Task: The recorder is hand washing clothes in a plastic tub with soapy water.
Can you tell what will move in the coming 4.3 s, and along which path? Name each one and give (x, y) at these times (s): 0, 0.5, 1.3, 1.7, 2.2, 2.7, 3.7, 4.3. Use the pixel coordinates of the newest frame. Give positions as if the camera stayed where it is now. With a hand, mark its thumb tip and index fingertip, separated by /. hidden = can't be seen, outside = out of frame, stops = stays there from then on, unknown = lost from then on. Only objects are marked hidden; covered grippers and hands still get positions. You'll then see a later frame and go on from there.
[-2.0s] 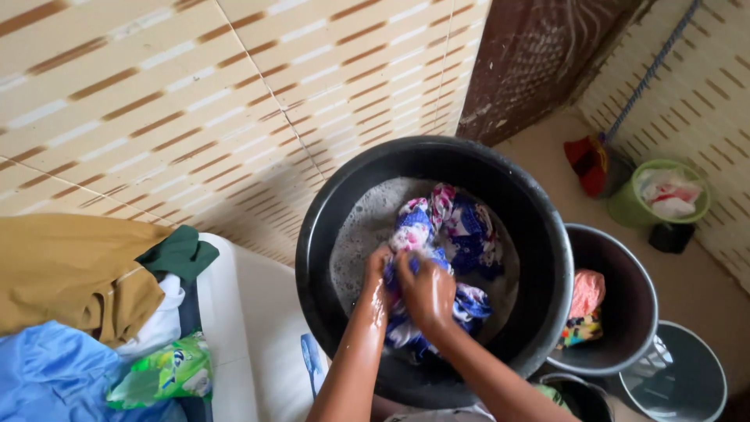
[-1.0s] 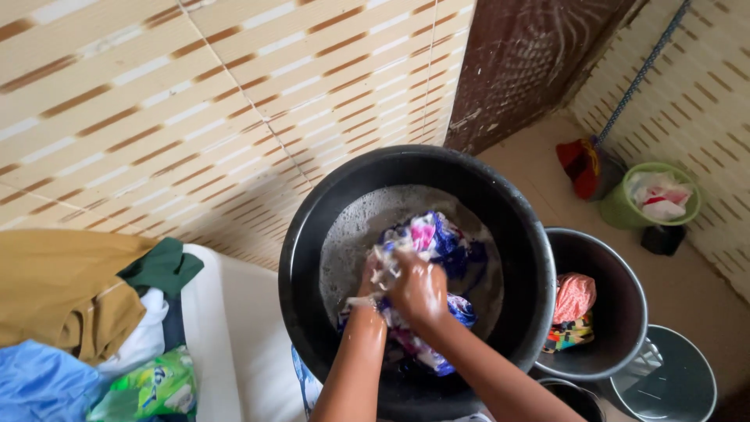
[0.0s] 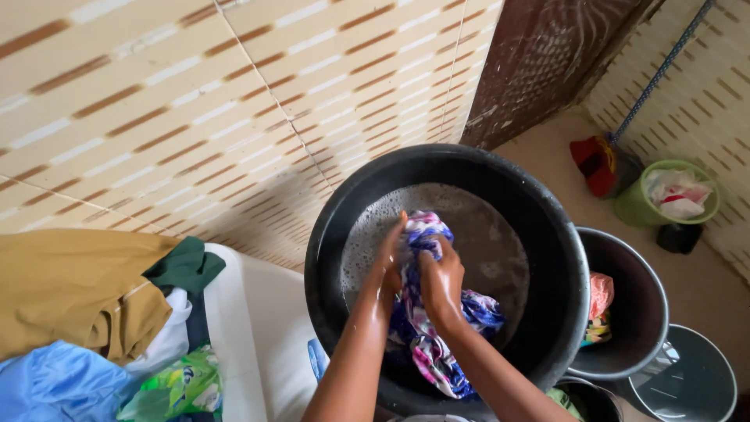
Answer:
blue floral garment: (434, 305) (432, 304) (442, 281) (425, 265) (428, 295) (429, 285) (401, 274) (413, 266)
left hand: (404, 230)/(415, 245) (399, 235)/(413, 239) (442, 306)/(441, 270) (387, 221)/(371, 194) (424, 231)/(416, 218) (433, 234)/(421, 210) (430, 275)/(438, 280) (445, 287)/(446, 279)
right hand: (427, 258)/(427, 241) (416, 222)/(423, 218) (502, 237)/(505, 207) (478, 236)/(489, 222) (448, 235)/(450, 217) (470, 242)/(473, 220) (444, 272)/(456, 284) (465, 281)/(469, 266)

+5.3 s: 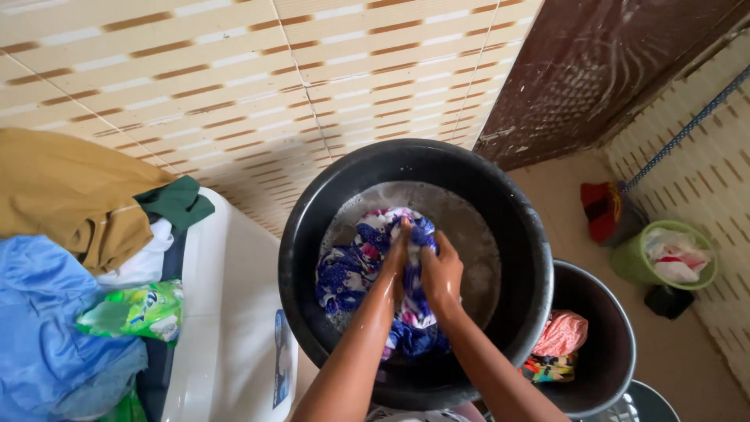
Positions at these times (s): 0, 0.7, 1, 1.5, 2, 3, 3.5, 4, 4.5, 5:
blue floral garment: (381, 270) (393, 270) (375, 302) (380, 301) (394, 270) (380, 276) (374, 272) (382, 263) (383, 273) (389, 278)
left hand: (403, 220)/(425, 235) (396, 228)/(413, 242) (413, 270)/(421, 279) (388, 225)/(398, 234) (380, 184)/(385, 189) (375, 234)/(384, 239) (379, 236)/(383, 237) (390, 209)/(399, 208) (380, 250)/(387, 225) (372, 255)/(381, 235)
right hand: (426, 250)/(426, 239) (367, 258)/(381, 271) (398, 232)/(419, 212) (369, 271)/(387, 249) (419, 288)/(424, 270) (425, 240)/(420, 243) (396, 275)/(409, 257) (406, 293)/(406, 286) (404, 256)/(406, 237) (436, 222)/(437, 218)

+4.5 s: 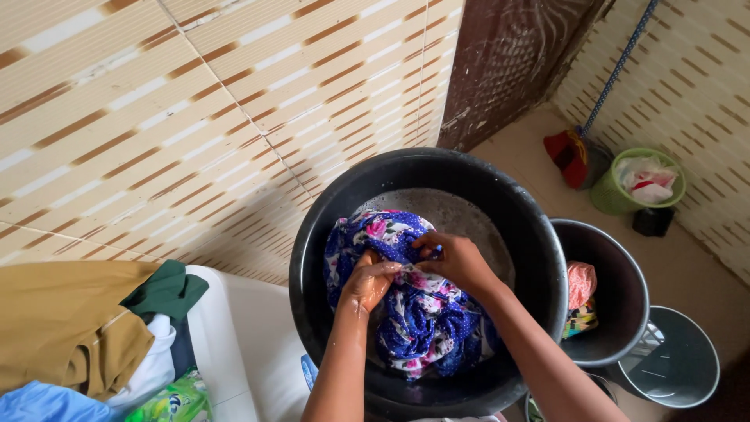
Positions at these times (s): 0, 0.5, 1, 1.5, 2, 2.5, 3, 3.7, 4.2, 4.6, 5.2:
green detergent packet: (173, 401) (173, 401) (173, 401) (173, 401) (173, 401) (173, 401) (149, 418) outside (171, 399) stops
left hand: (394, 266)/(392, 239) (386, 272)/(387, 249) (371, 229)/(368, 246) (372, 277)/(370, 275) (333, 298)/(337, 290) (176, 401)/(191, 384) outside outside outside (172, 399)/(186, 383) (357, 266)/(362, 268)
right hand: (421, 265)/(416, 246) (438, 220)/(437, 216) (439, 247)/(437, 243) (437, 260)/(433, 247) (379, 267)/(367, 262) (207, 374)/(199, 373) outside (167, 419)/(150, 414) (178, 375)/(165, 379) (258, 330)/(241, 333) (416, 244)/(406, 237)

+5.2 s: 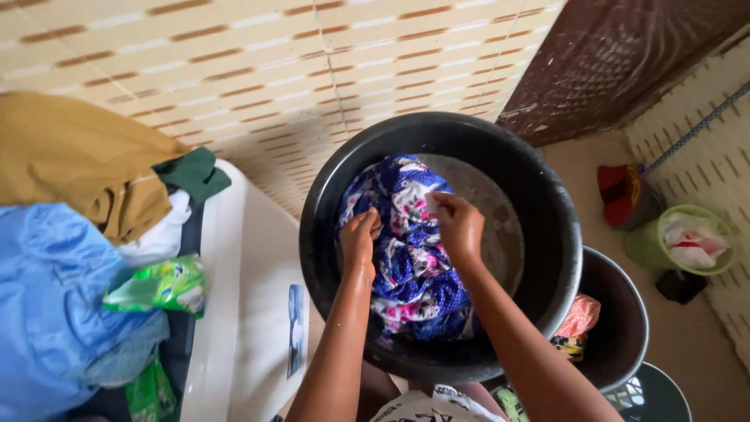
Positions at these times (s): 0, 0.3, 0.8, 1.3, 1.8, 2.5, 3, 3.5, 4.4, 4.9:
blue floral garment: (404, 246) (408, 239) (400, 235) (408, 240) (402, 234) (400, 233) (400, 237) (398, 248) (413, 234) (402, 236)
left hand: (373, 212)/(377, 216) (401, 192)/(405, 201) (409, 182)/(418, 200) (387, 168)/(405, 176) (380, 166)/(403, 173) (394, 178)/(419, 189) (381, 169)/(410, 181) (412, 198)/(426, 204) (403, 191)/(416, 193) (382, 164)/(400, 165)
right hand: (438, 206)/(430, 197) (427, 217)/(417, 202) (406, 231)/(409, 192) (496, 235)/(498, 227) (425, 182)/(425, 179) (430, 180)/(432, 180) (434, 173)/(438, 177) (390, 181)/(397, 194) (369, 197)/(386, 208) (437, 181)/(421, 188)

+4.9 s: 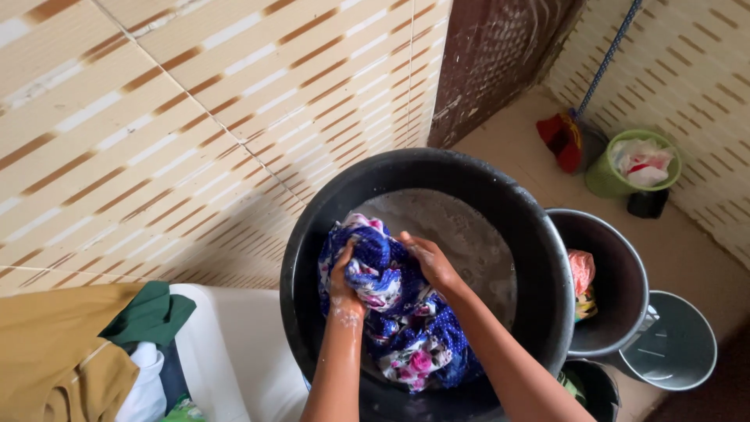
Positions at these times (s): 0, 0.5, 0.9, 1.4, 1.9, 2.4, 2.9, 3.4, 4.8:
left hand: (347, 243)/(365, 236) (344, 250)/(369, 235) (340, 238)/(362, 226) (388, 271)/(393, 271) (386, 259)/(402, 261) (382, 256)/(387, 253) (362, 234)/(378, 234) (390, 248)/(405, 262) (409, 254)/(415, 258)
right hand: (407, 238)/(394, 246) (389, 279)/(379, 265) (411, 249)/(415, 245) (380, 263)/(381, 257) (424, 228)/(422, 246) (411, 225)/(403, 237) (399, 243)/(410, 235) (366, 286)/(379, 279) (388, 240)/(385, 218)

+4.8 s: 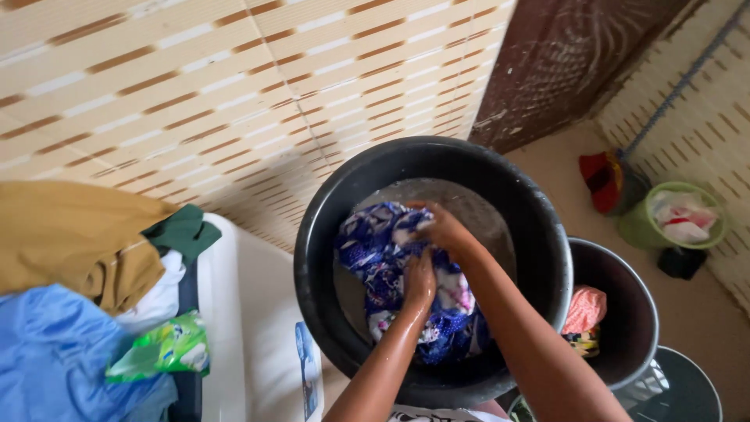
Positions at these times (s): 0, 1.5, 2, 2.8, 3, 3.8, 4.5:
blue floral garment: (404, 279) (423, 266) (422, 280) (423, 285) (416, 280) (436, 225) (413, 268)
left hand: (426, 249)/(430, 255) (431, 209)/(431, 210) (414, 219)/(432, 226) (444, 247)/(447, 243) (424, 251)/(441, 235) (397, 257)/(419, 224) (398, 258)/(410, 217)
right hand: (410, 229)/(412, 208) (445, 219)/(437, 212) (437, 208)/(432, 216) (425, 237)/(420, 208) (426, 233)/(420, 220) (502, 156)/(521, 150) (461, 297)/(461, 284)

